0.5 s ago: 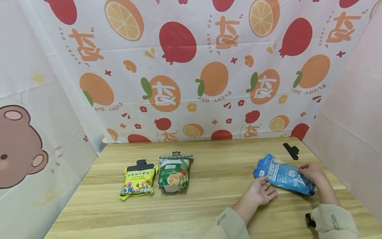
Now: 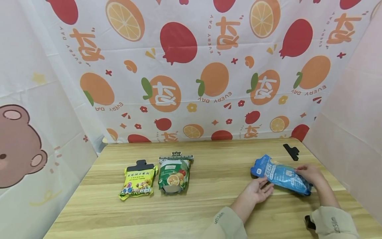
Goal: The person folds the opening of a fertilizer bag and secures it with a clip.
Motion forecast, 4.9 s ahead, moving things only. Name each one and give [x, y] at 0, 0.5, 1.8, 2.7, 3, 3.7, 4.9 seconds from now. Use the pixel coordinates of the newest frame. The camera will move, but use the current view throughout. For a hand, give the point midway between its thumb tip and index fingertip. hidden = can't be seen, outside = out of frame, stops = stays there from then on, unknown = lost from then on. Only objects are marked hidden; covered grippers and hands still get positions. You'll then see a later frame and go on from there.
blue fertilizer bag: [282, 176] [280, 177] [272, 168] [265, 165] [263, 165] [260, 163] [246, 163]
left hand: [259, 179] [258, 178] [248, 161] [243, 155] [241, 154] [236, 152] [227, 151]

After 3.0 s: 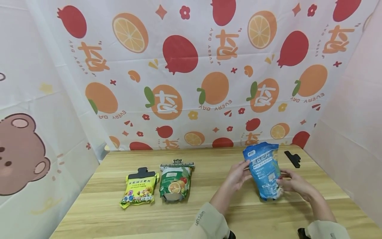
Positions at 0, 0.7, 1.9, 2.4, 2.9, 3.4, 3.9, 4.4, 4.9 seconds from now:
blue fertilizer bag: [264, 171] [261, 170] [247, 169] [247, 171] [248, 171] [248, 171] [248, 169] [248, 170] [248, 174]
left hand: [242, 161] [237, 159] [227, 158] [229, 159] [230, 162] [230, 161] [230, 160] [226, 156] [231, 158]
right hand: [268, 176] [264, 177] [247, 177] [252, 160] [254, 160] [257, 163] [255, 161] [256, 153] [251, 160]

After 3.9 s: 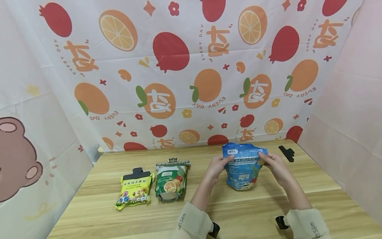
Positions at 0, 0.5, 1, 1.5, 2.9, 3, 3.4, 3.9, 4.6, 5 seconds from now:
blue fertilizer bag: [243, 166] [243, 167] [243, 170] [243, 173] stops
right hand: [250, 158] [250, 149] [246, 156] [242, 159] [244, 158] [243, 158] [244, 157] [251, 156] [235, 158] [237, 158]

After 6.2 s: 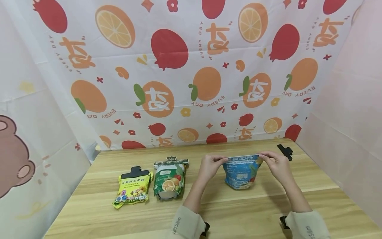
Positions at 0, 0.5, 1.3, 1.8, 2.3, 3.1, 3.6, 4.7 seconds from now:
black bag clip: [285, 151] [285, 151] [284, 152] [285, 153] [283, 155] [281, 158] [279, 159] [275, 143]
right hand: [250, 156] [253, 153] [277, 152] [276, 164] unknown

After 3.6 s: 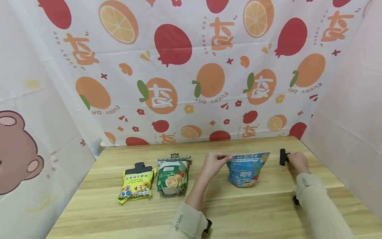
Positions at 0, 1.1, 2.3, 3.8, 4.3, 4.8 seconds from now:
black bag clip: [284, 157] [279, 141] [252, 145] [247, 156] stops
left hand: [223, 157] [223, 157] [223, 157] [223, 158] [223, 159] [224, 165]
right hand: [282, 158] [275, 138] [248, 144] [239, 153] [245, 147] [254, 151]

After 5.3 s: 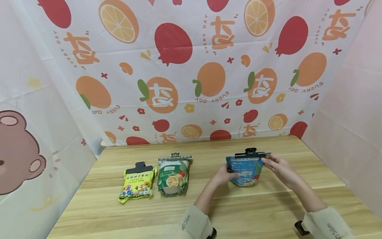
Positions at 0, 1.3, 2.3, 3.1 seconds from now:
blue fertilizer bag: [246, 170] [238, 169] [220, 168] [215, 175]
black bag clip: [250, 154] [240, 153] [221, 147] [214, 158]
left hand: [228, 170] [219, 171] [203, 174] [198, 177]
right hand: [254, 158] [237, 165] [223, 170] [217, 175]

